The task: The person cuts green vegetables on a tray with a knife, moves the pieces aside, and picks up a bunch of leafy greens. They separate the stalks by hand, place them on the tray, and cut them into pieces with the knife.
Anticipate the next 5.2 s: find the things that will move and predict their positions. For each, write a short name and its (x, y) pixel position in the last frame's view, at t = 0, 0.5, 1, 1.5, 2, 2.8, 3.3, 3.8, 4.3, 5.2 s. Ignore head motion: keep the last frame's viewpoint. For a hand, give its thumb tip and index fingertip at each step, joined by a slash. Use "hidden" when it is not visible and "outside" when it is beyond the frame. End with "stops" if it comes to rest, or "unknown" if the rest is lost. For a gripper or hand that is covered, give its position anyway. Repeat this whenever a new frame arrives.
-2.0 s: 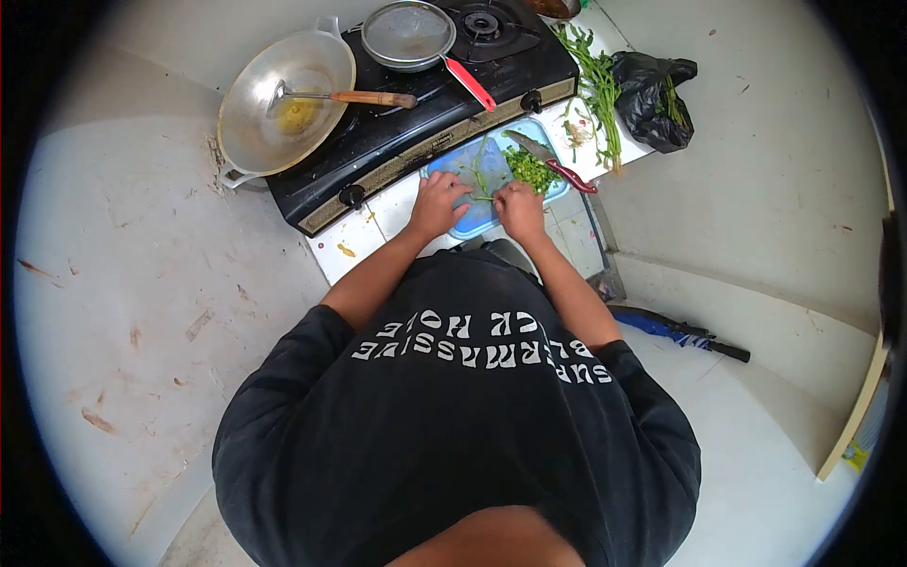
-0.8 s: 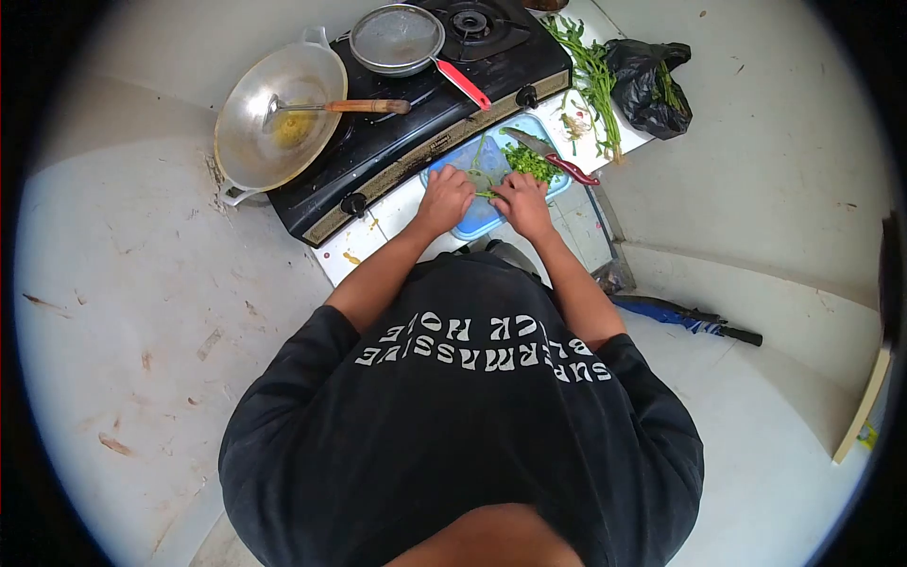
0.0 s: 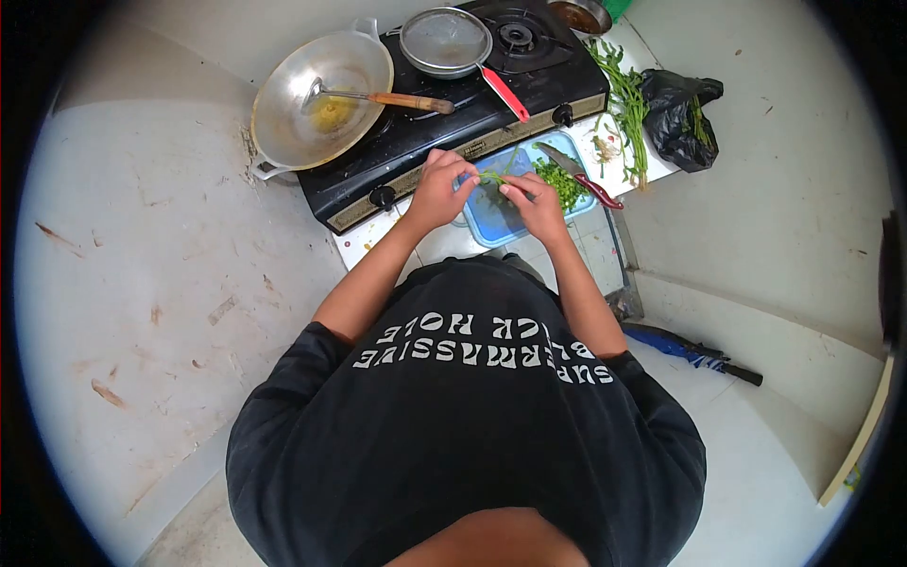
small bunch of leafy green stalks: (490, 177) (497, 178) (497, 195) (506, 213) (509, 214) (487, 196) (481, 206) (488, 198) (514, 209) (513, 209)
left hand: (476, 180)/(475, 177) (486, 183)/(484, 178) (484, 200)/(482, 196) (499, 214)/(499, 210) (503, 226)/(498, 221) (481, 205)/(476, 202) (476, 217)/(472, 215) (482, 205)/(478, 202) (508, 217)/(502, 215) (506, 209)/(503, 207)
right hand: (500, 194)/(500, 181) (501, 194)/(501, 181) (507, 200)/(506, 200) (513, 216)/(518, 217) (525, 216)/(530, 206) (520, 201)/(519, 199) (509, 196)/(521, 183) (519, 208)/(519, 207) stops

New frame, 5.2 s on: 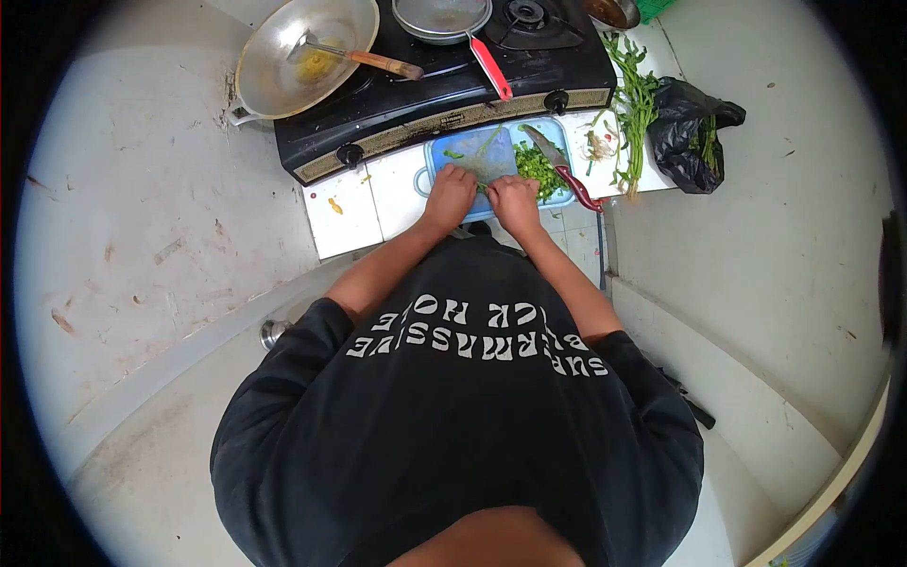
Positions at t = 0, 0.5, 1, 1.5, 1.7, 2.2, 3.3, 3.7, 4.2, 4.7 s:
red-handled kitchen knife: (561, 167) (561, 167) (561, 167) (561, 167) (561, 167) (561, 167) (561, 167) (563, 169) (574, 185) (512, 205)
left hand: (474, 187)/(472, 185) (469, 196)/(471, 189) (476, 209)/(471, 189) (467, 197)/(465, 188) (469, 196)/(468, 188) (469, 198)/(469, 190) (469, 198)/(470, 189) (477, 187)/(477, 180) (483, 188)/(489, 181) (487, 186)/(488, 180)
right hand: (488, 193)/(491, 191) (495, 208)/(488, 191) (499, 219)/(485, 197) (502, 227)/(486, 199) (496, 238)/(485, 202) (490, 242)/(479, 203) (552, 212)/(549, 190) (576, 196)/(585, 180) (572, 204)/(574, 201) (517, 228)/(523, 234)

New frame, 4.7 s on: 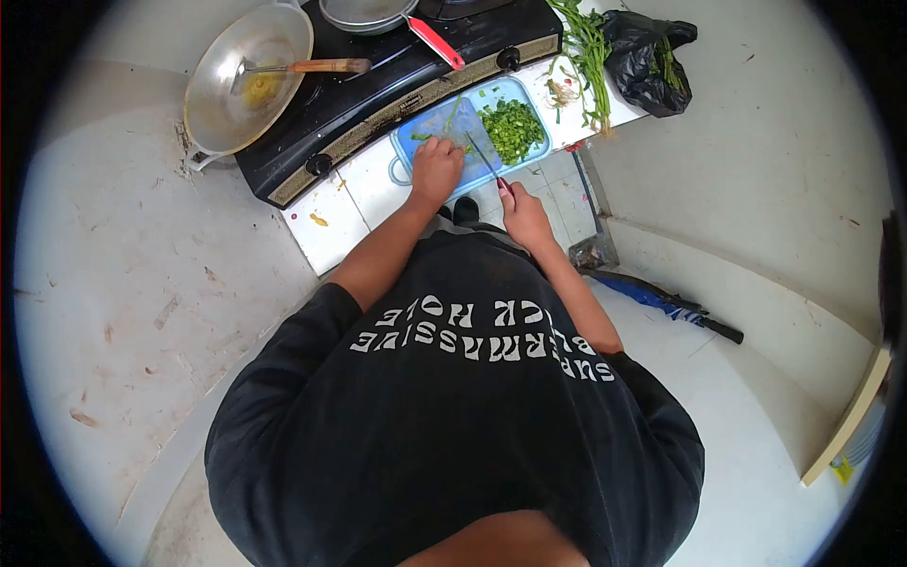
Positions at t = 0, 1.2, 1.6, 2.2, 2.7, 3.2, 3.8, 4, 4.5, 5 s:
red-handled kitchen knife: (492, 170) (482, 172) (486, 165) (481, 176) (481, 173) (479, 181) (476, 174) (473, 171) (481, 171) (472, 175)
right hand: (503, 190)/(510, 196) (488, 190)/(495, 197) (491, 185)/(499, 193) (485, 193)/(494, 200) (485, 192)/(491, 199) (483, 198)/(491, 206) (480, 193)/(487, 201) (478, 189)/(486, 197) (484, 189)/(490, 197) (475, 192)/(483, 200)

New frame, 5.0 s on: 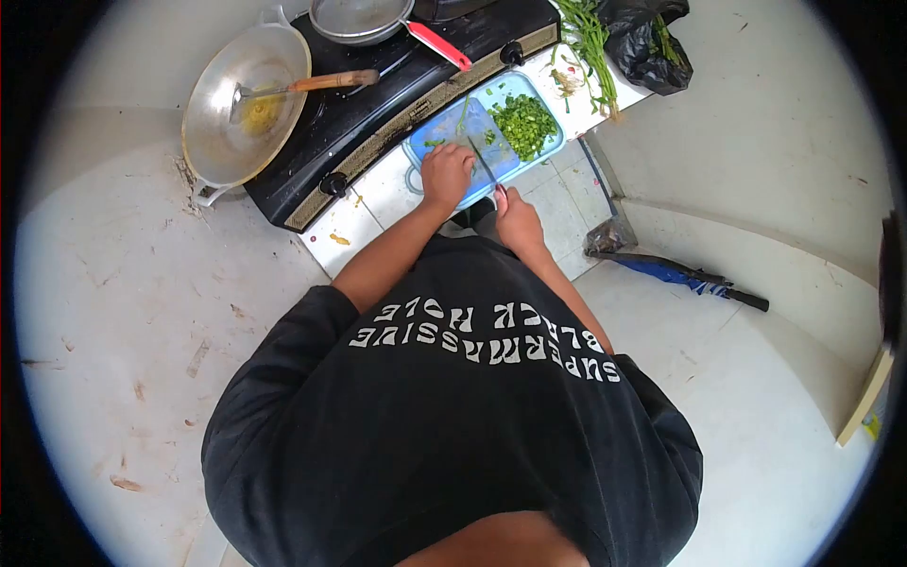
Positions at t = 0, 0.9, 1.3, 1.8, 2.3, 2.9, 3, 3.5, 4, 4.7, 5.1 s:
red-handled kitchen knife: (492, 176) (487, 176) (494, 172) (483, 175) (492, 179) (489, 187) (492, 182) (489, 183) (492, 187) (498, 200) (500, 200)
right hand: (497, 193)/(506, 199) (493, 196)/(502, 202) (499, 190)/(507, 197) (491, 195)/(499, 200) (497, 195)/(506, 202) (495, 203)/(503, 210) (498, 203)/(507, 211) (496, 203)/(503, 207) (499, 205)/(505, 212) (509, 214)/(519, 222) (510, 215)/(519, 221)

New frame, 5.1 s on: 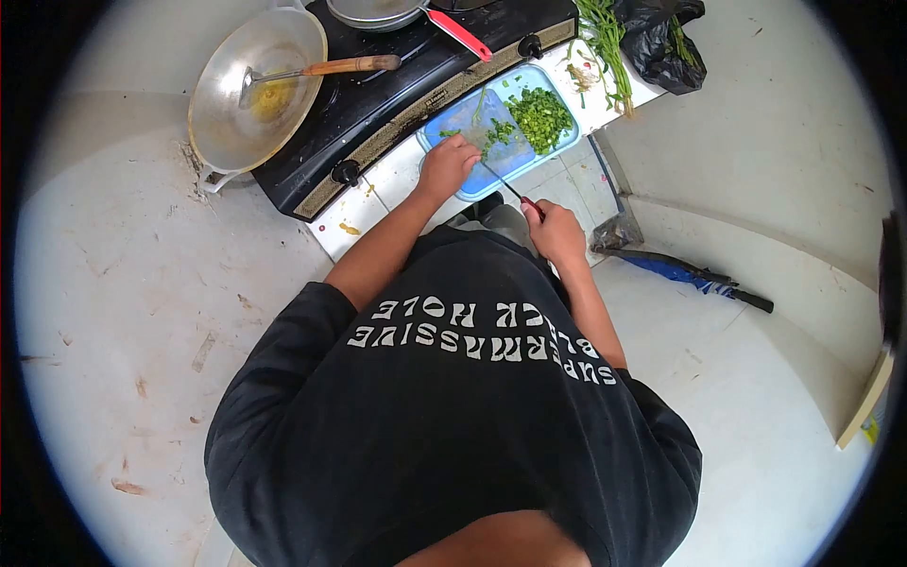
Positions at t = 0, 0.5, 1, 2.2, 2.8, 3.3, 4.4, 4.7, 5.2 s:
red-handled kitchen knife: (516, 193) (520, 187) (524, 182) (513, 181) (505, 174) (510, 180) (503, 179) (529, 155) (537, 149)
small bunch of leafy green stalks: (482, 152) (483, 149) (488, 145) (498, 132) (498, 132) (498, 132) (498, 132) hidden hidden
left hand: (478, 160)/(478, 154) (481, 164)/(477, 155) (484, 158)/(480, 154) (481, 149)/(472, 146) (476, 153)/(463, 148) (471, 151)/(456, 147) (469, 162)/(462, 151) (449, 151)/(444, 139) (448, 143)/(445, 137)
right hand: (526, 208)/(535, 215) (531, 203)/(538, 209) (534, 197)/(540, 205) (521, 195)/(528, 202) (513, 190)/(522, 196) (519, 196)/(527, 203) (520, 194)/(527, 200) (537, 170)/(542, 176) (547, 164)/(550, 167)

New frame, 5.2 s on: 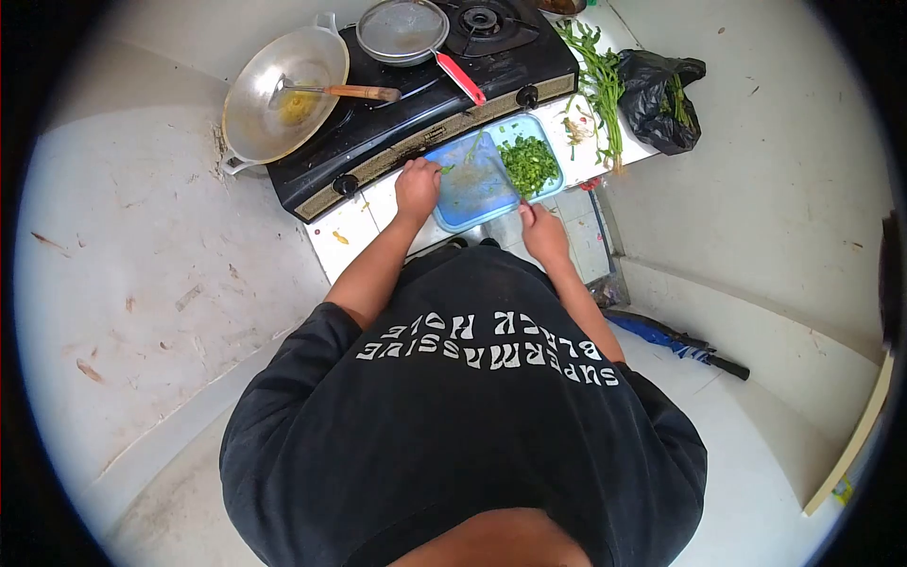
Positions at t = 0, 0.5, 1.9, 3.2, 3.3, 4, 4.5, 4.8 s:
red-handled kitchen knife: (517, 191) (547, 180) (531, 191) (515, 195) stops
short green leaf sprig: (446, 169) (467, 170) (488, 169) stops
left hand: (439, 176)/(438, 170) (459, 176)/(457, 169) (487, 173)/(487, 171) stops
right hand: (523, 206)/(528, 211) (553, 193)/(557, 202) (539, 203)/(542, 211) (523, 211)/(533, 216) stops

